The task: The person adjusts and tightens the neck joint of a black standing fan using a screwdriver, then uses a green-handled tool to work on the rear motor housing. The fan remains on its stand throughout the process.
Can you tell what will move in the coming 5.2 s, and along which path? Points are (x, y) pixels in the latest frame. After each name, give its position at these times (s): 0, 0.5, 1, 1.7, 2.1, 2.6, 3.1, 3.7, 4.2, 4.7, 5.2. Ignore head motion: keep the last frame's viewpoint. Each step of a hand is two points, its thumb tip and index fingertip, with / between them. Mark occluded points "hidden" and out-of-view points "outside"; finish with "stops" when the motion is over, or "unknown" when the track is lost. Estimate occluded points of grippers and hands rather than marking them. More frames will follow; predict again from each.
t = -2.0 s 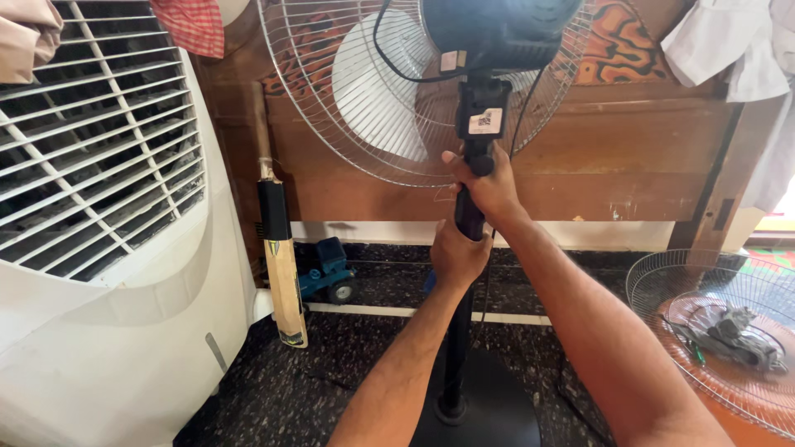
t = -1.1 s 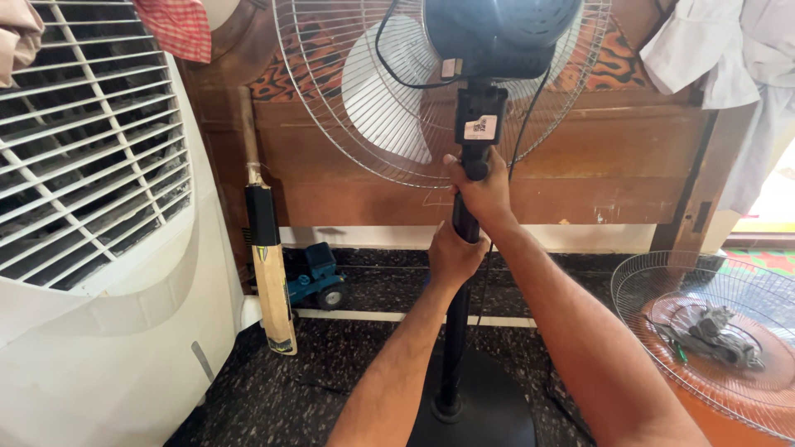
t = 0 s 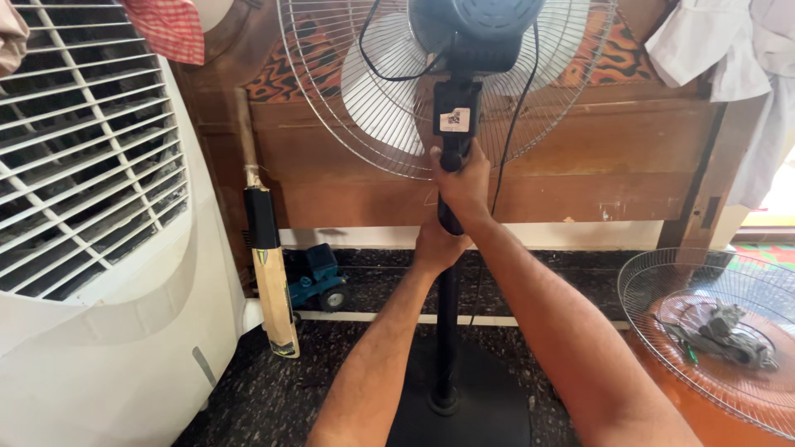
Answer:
black standing fan: (456, 110) (453, 108) (445, 107) (445, 111) (450, 112) (452, 112) (434, 110) (421, 110) (437, 113) (434, 110) (442, 117)
left hand: (480, 231)/(463, 201) (474, 237)/(450, 198) (480, 224)/(435, 203) (462, 227)/(431, 192) (464, 233)/(430, 192) (470, 236)/(438, 196) (454, 236)/(431, 201) (448, 237)/(431, 204) (457, 244)/(446, 215) (456, 238)/(426, 215) (363, 206)/(382, 214)
right hand: (433, 148)/(450, 144) (426, 145)/(449, 130) (414, 163)/(427, 156) (416, 158)/(432, 161) (420, 161)/(436, 160) (426, 160)/(439, 158) (421, 159)/(424, 149) (403, 157)/(418, 135) (416, 167)/(446, 134) (420, 165)/(445, 132) (435, 237)/(447, 210)

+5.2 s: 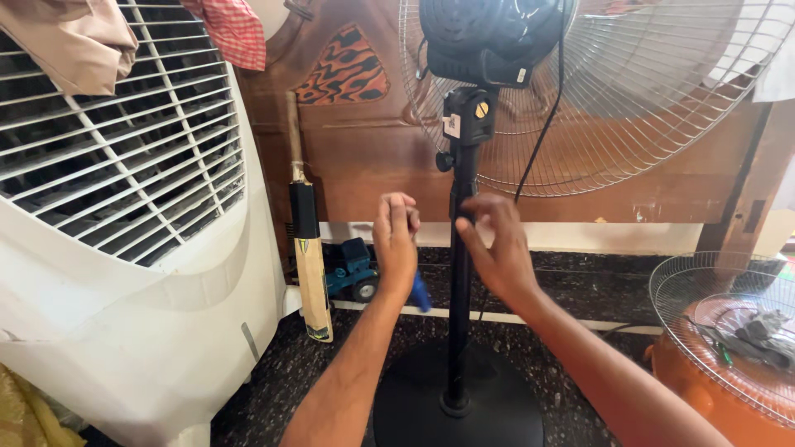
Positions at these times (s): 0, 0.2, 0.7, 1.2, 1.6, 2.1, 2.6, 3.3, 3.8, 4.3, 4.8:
blue-handled screwdriver: (415, 271) (456, 234) (551, 153) (538, 132) (536, 123) (541, 120) stops
left hand: (396, 196)/(412, 204) (416, 168)/(434, 174) (496, 156)/(438, 105) (490, 135)/(454, 77) (488, 135)/(453, 80) (494, 138)/(454, 103) (495, 139)/(452, 106) (496, 142)/(448, 103) (490, 140)/(443, 100) stops
right hand: (459, 224)/(471, 201) (454, 247)/(452, 233) (547, 171)/(553, 145) (536, 153)/(531, 130) (539, 151)/(532, 116) (574, 141)/(540, 110) (580, 147)/(529, 117) (594, 146)/(528, 121) (570, 153)/(524, 119) (569, 142)/(514, 100) (541, 126)/(545, 134)

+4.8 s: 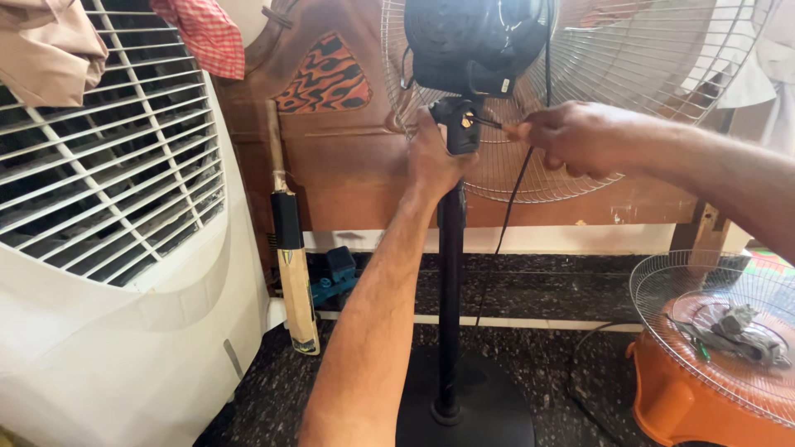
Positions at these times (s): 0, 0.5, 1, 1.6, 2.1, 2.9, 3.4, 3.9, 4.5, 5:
right hand: (525, 133)/(528, 141) (515, 133)/(552, 154) (523, 142)/(559, 134) (514, 129)/(541, 151) (515, 138)/(550, 145) (541, 143)/(509, 109) (549, 142)/(510, 107) (543, 138)/(500, 104) (555, 141)/(548, 116) (540, 159)/(529, 130)

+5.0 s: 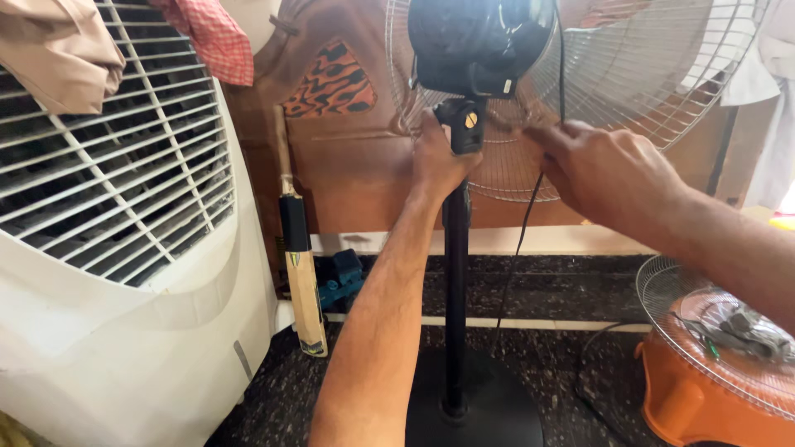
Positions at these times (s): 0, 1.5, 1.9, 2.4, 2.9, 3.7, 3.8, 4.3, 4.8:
right hand: (539, 160)/(529, 132) (533, 140)/(529, 137) (535, 152)/(527, 130) (554, 146)/(526, 117) (551, 162)/(508, 128) (544, 148)/(551, 140) (543, 144)/(549, 135) (536, 149)/(543, 138) (525, 148)/(549, 139)

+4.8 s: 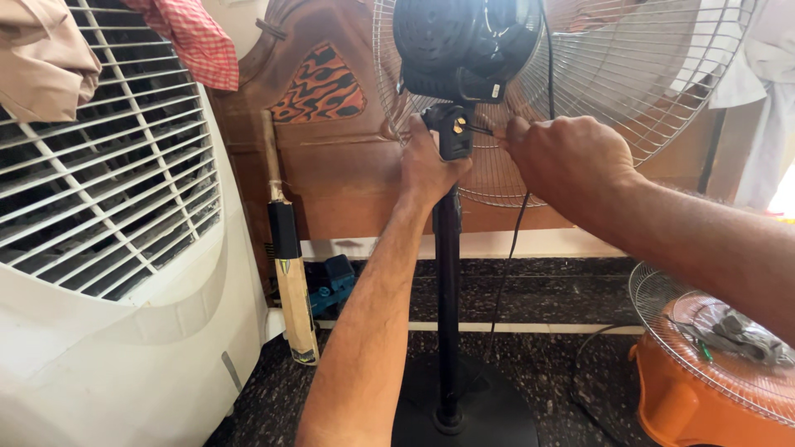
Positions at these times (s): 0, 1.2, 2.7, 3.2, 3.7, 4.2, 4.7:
blue-handled screwdriver: (514, 137) (513, 140) (514, 139) (529, 151) (515, 143) (486, 147) (491, 157)
right hand: (513, 150)/(538, 141) (521, 153)/(532, 137) (536, 156)/(538, 146) (533, 161)/(548, 157) (501, 139)/(508, 105) (471, 149)/(470, 136) (475, 153)/(471, 147)

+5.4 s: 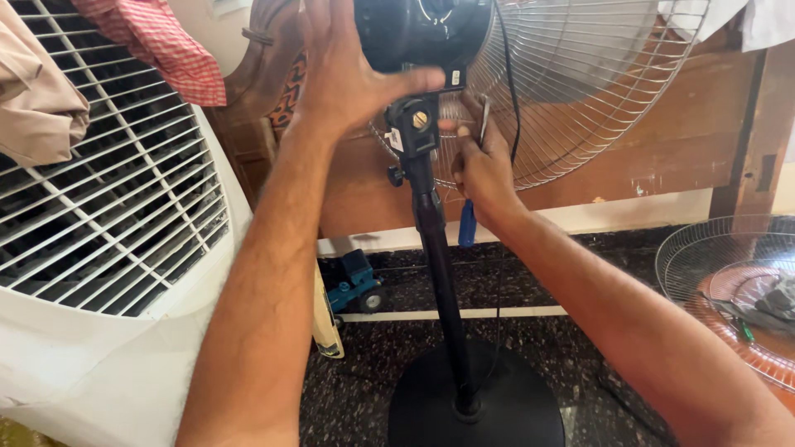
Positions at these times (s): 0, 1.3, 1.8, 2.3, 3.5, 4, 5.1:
blue-handled screwdriver: (475, 171) (481, 172) (489, 169) (490, 159) (482, 155) (495, 164) (484, 184)
right hand: (462, 130)/(466, 93) (461, 137)/(466, 94) (468, 132)/(467, 89) (469, 123)/(461, 82) (467, 121)/(467, 79) (469, 121)/(460, 100) (508, 94)/(467, 120)

